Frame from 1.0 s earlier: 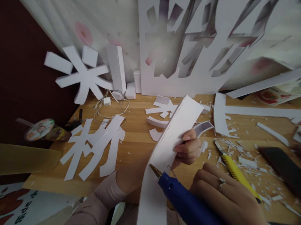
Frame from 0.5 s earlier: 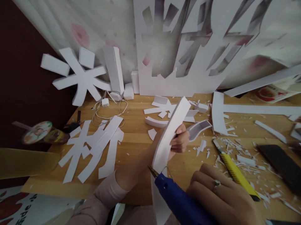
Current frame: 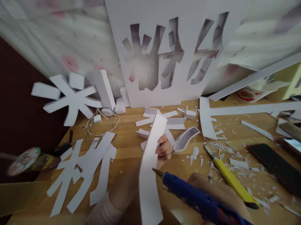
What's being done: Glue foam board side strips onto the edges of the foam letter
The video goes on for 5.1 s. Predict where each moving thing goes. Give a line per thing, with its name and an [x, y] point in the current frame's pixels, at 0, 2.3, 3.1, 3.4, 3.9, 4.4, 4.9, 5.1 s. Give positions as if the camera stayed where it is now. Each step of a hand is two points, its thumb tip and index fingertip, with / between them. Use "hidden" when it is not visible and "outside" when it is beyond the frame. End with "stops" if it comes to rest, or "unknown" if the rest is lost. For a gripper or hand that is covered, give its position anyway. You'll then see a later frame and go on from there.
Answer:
blue hot glue gun: [207, 205] [257, 163] stops
long curved white foam strip: [149, 166] [136, 142] [161, 148] [155, 148] [155, 147] [155, 146] [156, 145] [157, 144]
white foam letter with side walls: [173, 139] [173, 139] [176, 130] [173, 127] [171, 128] stops
left hand: [163, 133]/[159, 144] [140, 121]/[140, 125] [163, 151]/[166, 147] [162, 149]/[166, 149] [162, 147]/[165, 148] [162, 146]/[164, 148] [162, 144]/[164, 145] [162, 145]/[165, 145]
right hand: outside/[182, 199] [181, 152]/[181, 145] [179, 152]/[181, 150] [180, 151]/[181, 151] [181, 152]/[181, 151] [181, 153]/[181, 152] [179, 155]/[181, 153] [179, 155]/[179, 151]

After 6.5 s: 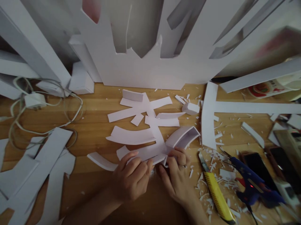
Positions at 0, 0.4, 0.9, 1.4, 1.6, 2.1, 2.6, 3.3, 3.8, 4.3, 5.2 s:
left hand: [150, 163]/[152, 162] [152, 168]/[155, 166] [153, 168]/[156, 163] [145, 160]/[147, 151] [144, 159]/[147, 158] [145, 159]/[149, 161] [141, 164]/[148, 163] [144, 162]/[149, 156] [142, 162]/[149, 153] [142, 163]/[148, 158] [157, 168]/[149, 161]
right hand: [162, 165]/[163, 164] [161, 167]/[163, 165] [160, 167]/[161, 158] [160, 163]/[167, 156] [161, 163]/[166, 156] [163, 165]/[166, 157] [160, 166]/[166, 157] [159, 170]/[161, 154] [155, 165]/[156, 157] [151, 168]/[158, 159] unknown

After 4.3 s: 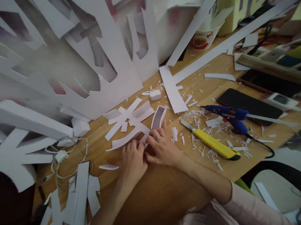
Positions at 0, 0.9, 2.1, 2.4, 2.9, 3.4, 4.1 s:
left hand: [139, 154]/[144, 148] [152, 151]/[144, 150] [142, 143]/[142, 149] [141, 146]/[142, 147] [139, 150]/[135, 142] [141, 148]/[136, 140] [144, 147]/[140, 145]

